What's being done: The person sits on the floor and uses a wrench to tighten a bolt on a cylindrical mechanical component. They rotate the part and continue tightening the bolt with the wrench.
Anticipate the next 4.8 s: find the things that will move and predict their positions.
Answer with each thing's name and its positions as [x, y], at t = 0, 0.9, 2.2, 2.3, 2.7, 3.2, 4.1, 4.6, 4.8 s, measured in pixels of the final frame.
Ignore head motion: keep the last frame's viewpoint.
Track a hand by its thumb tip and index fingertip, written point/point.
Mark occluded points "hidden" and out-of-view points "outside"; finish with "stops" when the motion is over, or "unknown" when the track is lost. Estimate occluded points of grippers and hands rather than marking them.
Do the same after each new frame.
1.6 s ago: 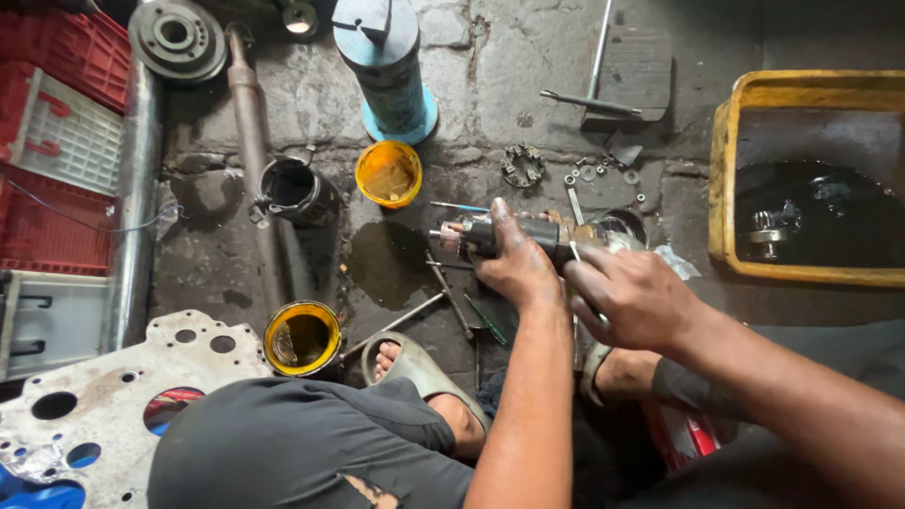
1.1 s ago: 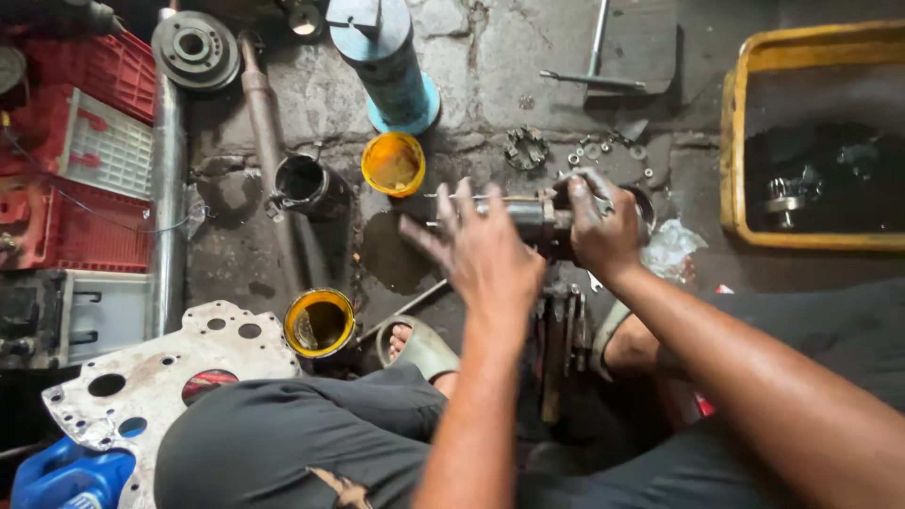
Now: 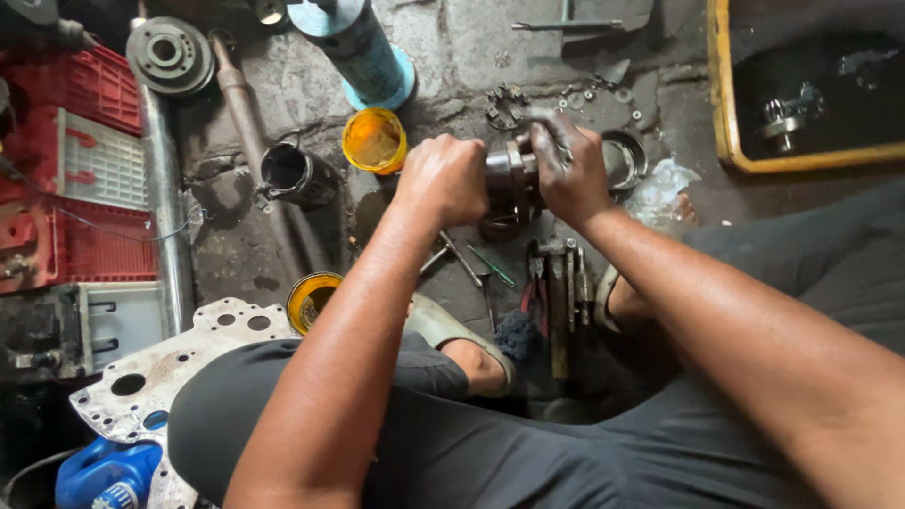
small combination wrench: [554, 144] [582, 200] [582, 194] [587, 193] [577, 197] [570, 237] [565, 211] [553, 205] [553, 204]
right hand: [537, 127]/[529, 119] [535, 184]/[541, 194] [537, 177]/[544, 194] [540, 179]/[544, 188] [535, 178]/[540, 190] [575, 178]/[557, 206] [546, 200]/[549, 194] [536, 198]/[540, 193] [540, 198]/[538, 186]

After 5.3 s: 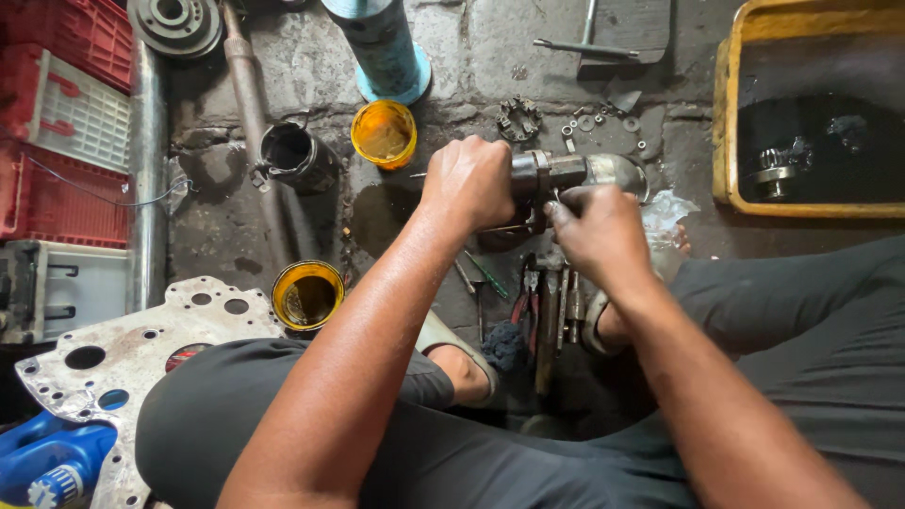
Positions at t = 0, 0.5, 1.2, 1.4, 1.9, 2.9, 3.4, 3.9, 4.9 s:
metal starter motor assembly: [540, 178] [540, 181] [543, 182] [543, 182] [543, 182] [538, 174] [528, 166] stops
small combination wrench: hidden hidden hidden hidden hidden hidden [578, 203] [575, 245] [584, 172]
left hand: [494, 190]/[491, 178] [493, 190]/[490, 180] [494, 194]/[492, 179] [517, 207]/[501, 167] [530, 210]/[506, 164] [523, 206]/[497, 169] [502, 203]/[493, 165] [494, 198]/[490, 174] [489, 185]/[485, 174]
right hand: [553, 207]/[560, 198] [567, 220]/[573, 195] [554, 218]/[558, 208] [552, 220]/[558, 208] [567, 208]/[565, 204] [547, 195]/[555, 198] [545, 204]/[550, 211] [548, 247]/[545, 247] [545, 170]/[547, 165]

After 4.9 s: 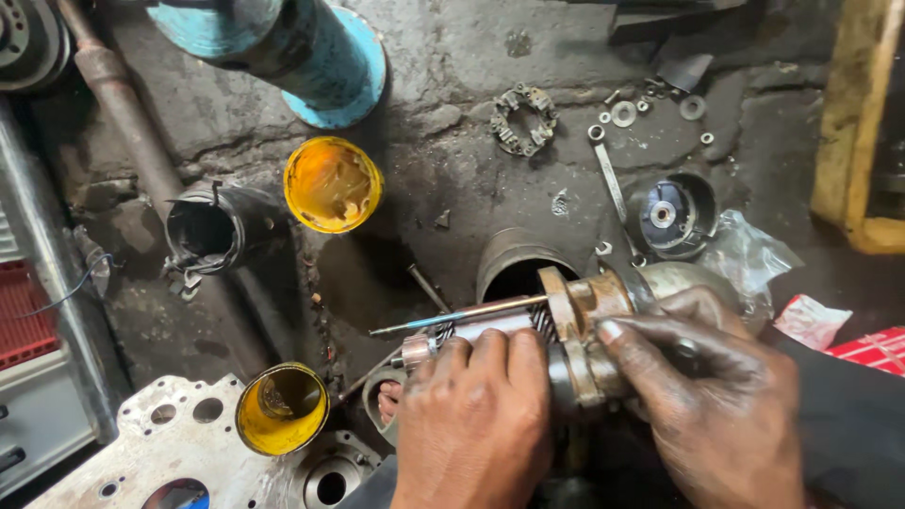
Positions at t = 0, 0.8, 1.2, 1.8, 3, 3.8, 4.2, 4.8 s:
metal starter motor assembly: [577, 339] [563, 332] [561, 331] [556, 328] [564, 348] [557, 330] stops
small combination wrench: [684, 351] hidden hidden hidden [630, 337] [612, 275] [611, 299] [668, 246]
left hand: [522, 376]/[514, 359] [514, 339]/[502, 339] unknown
right hand: [613, 337]/[613, 319] [632, 400]/[630, 391] [627, 423]/[627, 409] [621, 435]/[624, 413] [596, 360]/[600, 345] [583, 317]/[586, 316] [581, 323]/[568, 289] [680, 264]/[637, 203]

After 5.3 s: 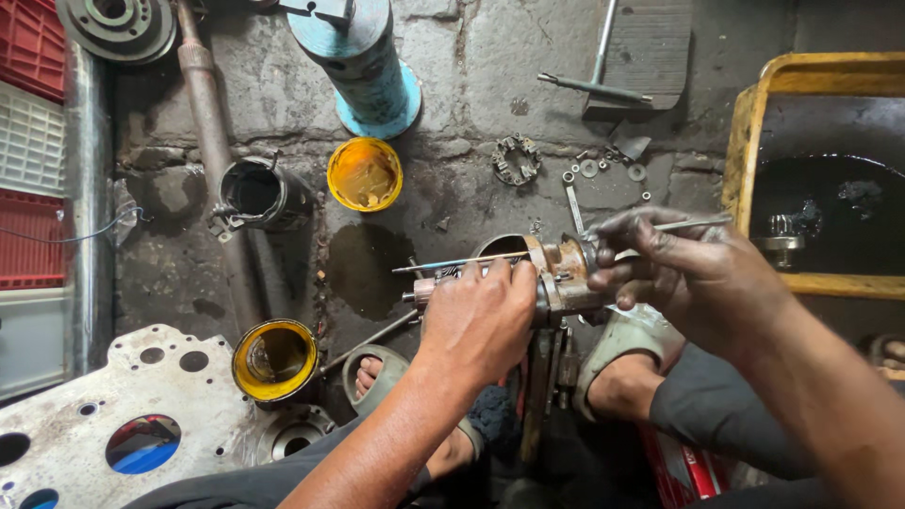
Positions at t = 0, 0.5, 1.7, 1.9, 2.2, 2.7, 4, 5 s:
small combination wrench: [667, 228] [642, 250] [620, 290] [611, 298] [612, 299] [626, 260] [645, 284] [598, 282]
left hand: [512, 309]/[511, 288] [513, 303]/[515, 286] [513, 324]/[541, 264] [515, 324]/[528, 278] [512, 323]/[526, 284] [516, 318]/[533, 278] [496, 312]/[419, 261] [494, 268]/[481, 259]
right hand: [637, 236]/[611, 235] [614, 253]/[592, 255] [603, 301]/[593, 293] [602, 308]/[585, 292] [603, 308]/[588, 291] [602, 238]/[590, 255] [656, 271]/[624, 283] [570, 305]/[565, 296]

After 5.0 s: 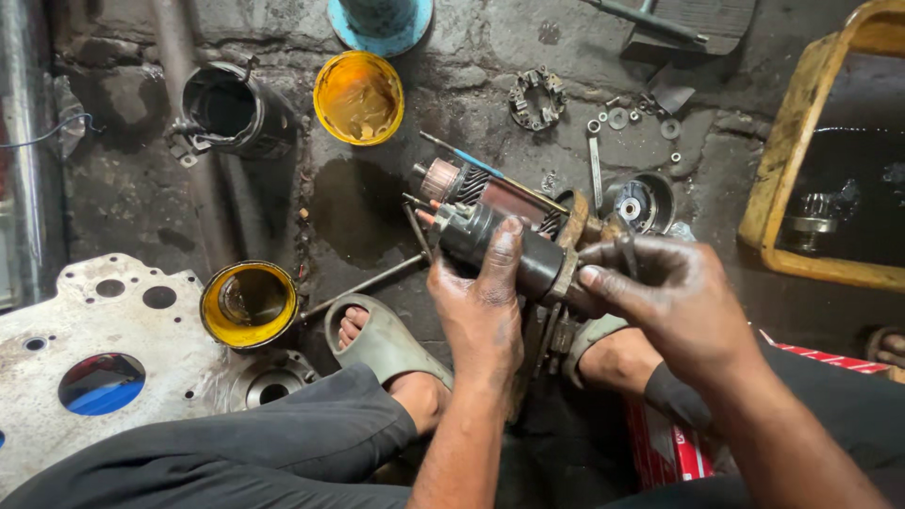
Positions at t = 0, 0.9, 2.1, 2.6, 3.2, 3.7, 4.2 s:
small combination wrench: [626, 252] [631, 261] [621, 255] [664, 234] [639, 288] [623, 218] [629, 301]
right hand: [590, 275]/[585, 263] [587, 273]/[578, 261] [583, 263]/[576, 262] [673, 222]/[632, 233] [621, 279]/[609, 270] [635, 195]/[616, 213] [600, 283]/[598, 273]

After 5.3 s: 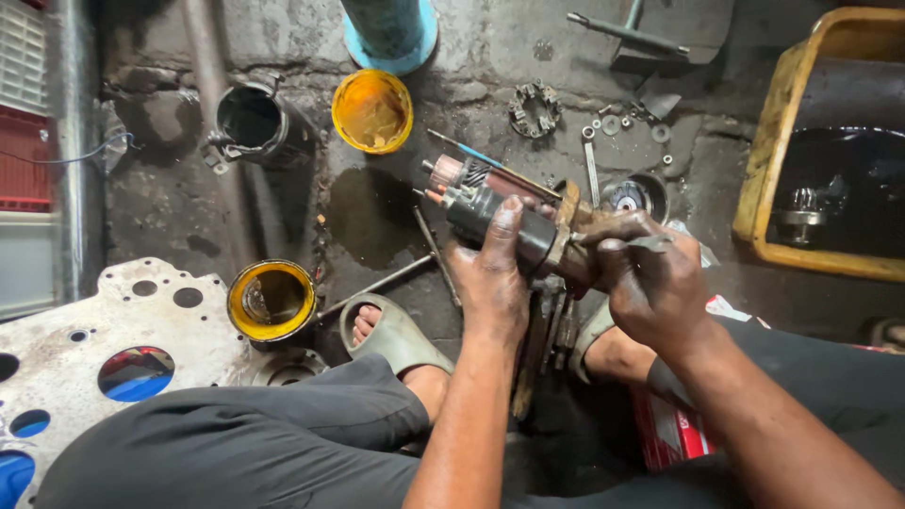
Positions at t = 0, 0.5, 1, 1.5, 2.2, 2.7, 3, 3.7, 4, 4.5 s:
metal starter motor assembly: [552, 229] [550, 231] [552, 229] [554, 228] [547, 226] [547, 225] [554, 233] [577, 192] [577, 192] [564, 199]
small combination wrench: [622, 243] [620, 202] [625, 242] [636, 231] [622, 201] [606, 187] [599, 208] hidden hidden hidden
left hand: [515, 203]/[507, 190] [512, 201]/[502, 187] [516, 205]/[504, 189] [516, 202]/[498, 183] [514, 192]/[498, 178] [514, 192]/[506, 181] [519, 200]/[504, 185] [515, 238]/[456, 175] [508, 267]/[518, 181] [522, 217]/[525, 189]
right hand: [612, 218]/[600, 227] [621, 181]/[606, 203] [607, 233]/[598, 238] [617, 228]/[604, 240] [621, 191]/[607, 202] [609, 171]/[597, 195] [610, 180]/[601, 204] [642, 105]/[635, 86] [616, 112]/[613, 93] [653, 26]/[638, 10]

